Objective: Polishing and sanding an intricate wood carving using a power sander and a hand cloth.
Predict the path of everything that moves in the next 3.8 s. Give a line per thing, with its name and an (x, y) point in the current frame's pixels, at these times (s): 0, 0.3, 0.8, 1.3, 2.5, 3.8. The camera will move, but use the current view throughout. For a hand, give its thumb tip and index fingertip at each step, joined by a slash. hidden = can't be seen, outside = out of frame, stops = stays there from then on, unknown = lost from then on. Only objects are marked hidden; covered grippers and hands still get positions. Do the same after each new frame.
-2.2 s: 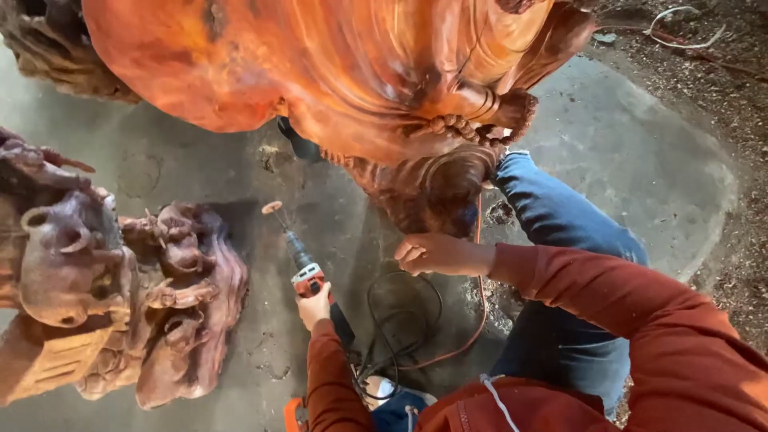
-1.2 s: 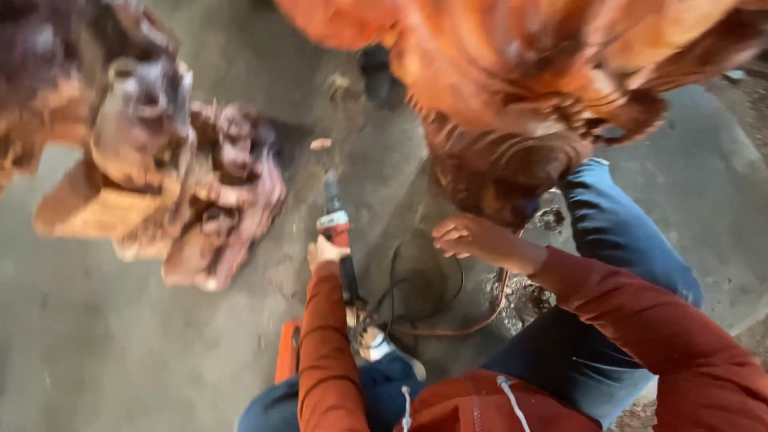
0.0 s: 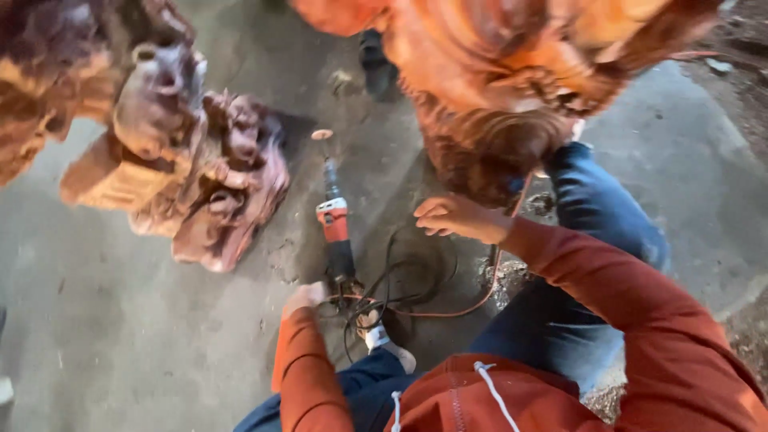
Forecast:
left hand: (314, 299)/(313, 293) (302, 248)/(291, 242) (436, 223)/(442, 214) (523, 163)/(519, 160) (513, 178)/(500, 135) (510, 172)/(503, 137)
right hand: (418, 223)/(416, 215) (417, 236)/(408, 208) (442, 270)/(441, 205) (685, 111)/(691, 91) outside outside

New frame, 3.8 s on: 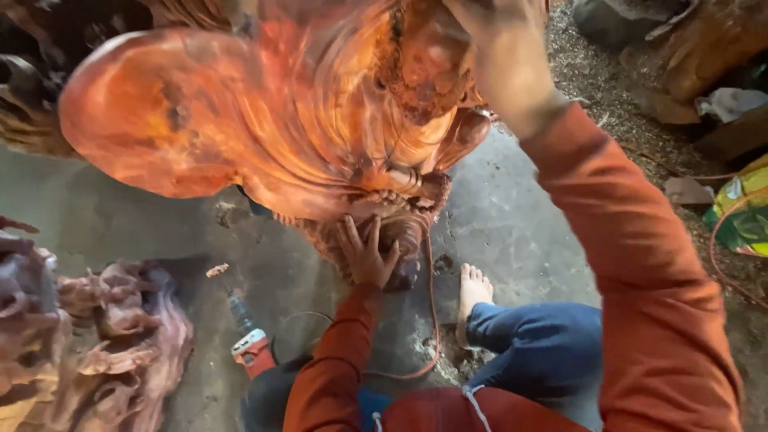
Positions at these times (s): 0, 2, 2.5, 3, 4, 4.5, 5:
folded piece of sandpaper: hidden (427, 88) (425, 80) (514, 33) (430, 67) (490, 48) (469, 28)
right hand: (451, 20)/outside (424, 64)/(416, 59) (421, 70)/(409, 59) (511, 68)/outside (431, 58)/(435, 47) (456, 38)/(478, 24) unknown

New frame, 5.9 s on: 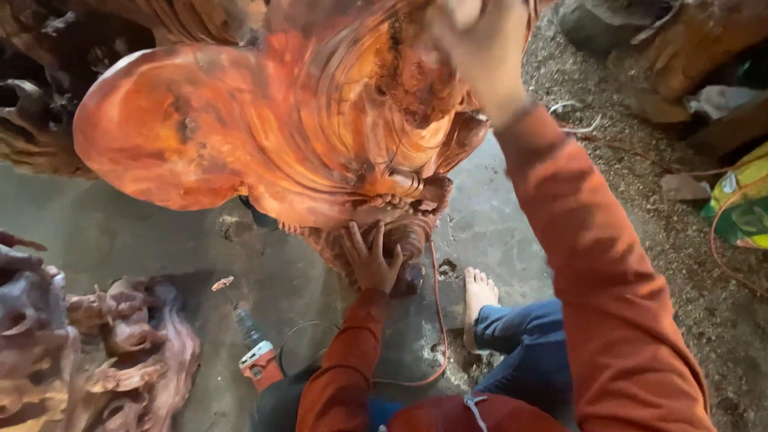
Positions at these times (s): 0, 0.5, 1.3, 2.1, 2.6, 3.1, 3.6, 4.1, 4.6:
folded piece of sandpaper: (463, 11) (462, 47) (459, 99) (459, 79) (465, 82) (480, 19) (461, 51) (485, 51) (473, 81)

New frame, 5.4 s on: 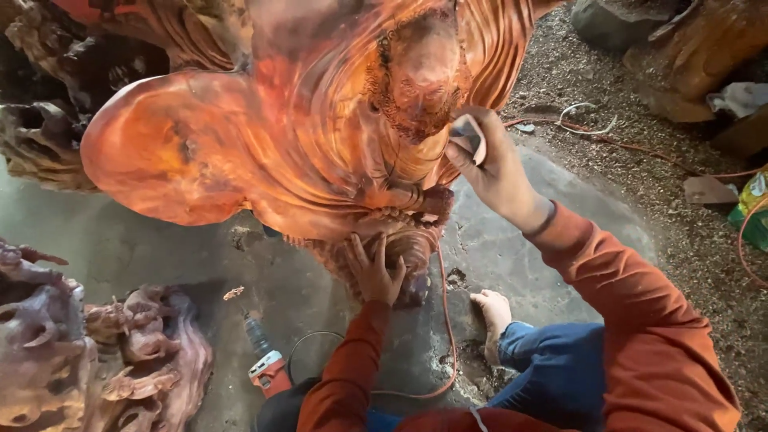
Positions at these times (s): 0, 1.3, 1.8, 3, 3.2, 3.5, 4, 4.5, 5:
folded piece of sandpaper: (468, 138) (460, 115) (459, 123) (436, 131) (472, 122) (468, 98) (436, 119) (434, 120) (481, 134)
right hand: (445, 145)/(454, 116) (427, 129)/(454, 94) (453, 111)/(446, 100) (434, 128)/(430, 109) (467, 117)/(456, 104) (473, 107)/(463, 95) (444, 124)/(435, 106) (431, 113)/(422, 106) (474, 112)/(466, 104)

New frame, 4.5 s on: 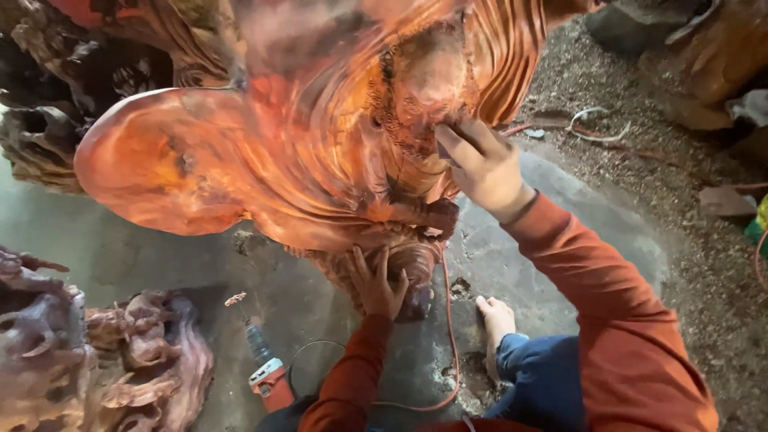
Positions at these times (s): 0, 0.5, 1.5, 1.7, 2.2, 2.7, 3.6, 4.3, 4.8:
folded piece of sandpaper: (445, 142) (495, 156) (480, 134) (491, 109) (482, 121) (468, 110) (439, 124) (407, 99) (474, 79)
right hand: (442, 134)/(433, 127) (489, 131)/(480, 123) (466, 113)/(465, 110) (478, 90)/(476, 85) (467, 96)/(465, 99) (466, 105)/(464, 105) (424, 107)/(420, 96) (406, 77)/(405, 83) (451, 66)/(460, 75)

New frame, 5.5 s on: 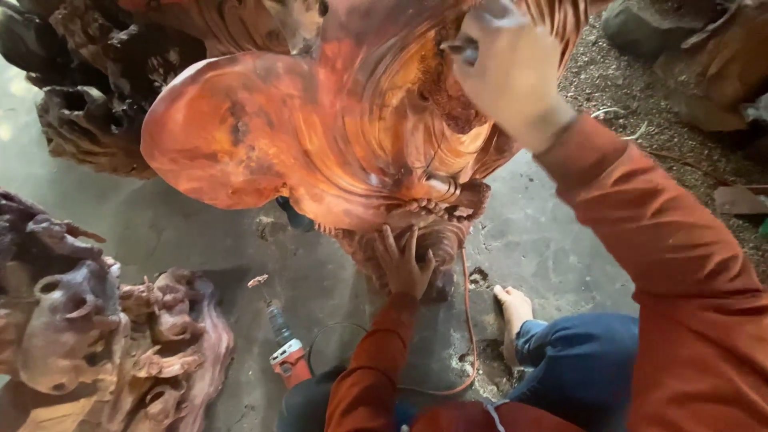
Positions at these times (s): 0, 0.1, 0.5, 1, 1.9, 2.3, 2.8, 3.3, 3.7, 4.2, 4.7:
folded piece of sandpaper: (462, 49) (468, 43) (491, 16) (523, 49) (538, 21) (537, 58) (536, 55) (538, 52) (541, 67) (456, 237) hidden
left hand: (430, 253)/(416, 225) (430, 253)/(415, 226) (431, 253)/(417, 227) (434, 253)/(419, 227) (436, 258)/(421, 231) (432, 257)/(418, 229) (430, 258)/(417, 231) (431, 254)/(416, 227) (433, 254)/(420, 227) (444, 228)/(446, 206) (445, 116)/(429, 111)
right hand: (461, 37)/(463, 43) (457, 47)/(457, 51) (471, 7)/(489, 13) (492, 35)/(509, 31) (509, 21)/(527, 6) (511, 42)/(521, 50) (515, 46)/(520, 45) (521, 65)/(524, 54) (523, 55)/(535, 66) (435, 226)/(434, 229) (435, 185)/(442, 174)

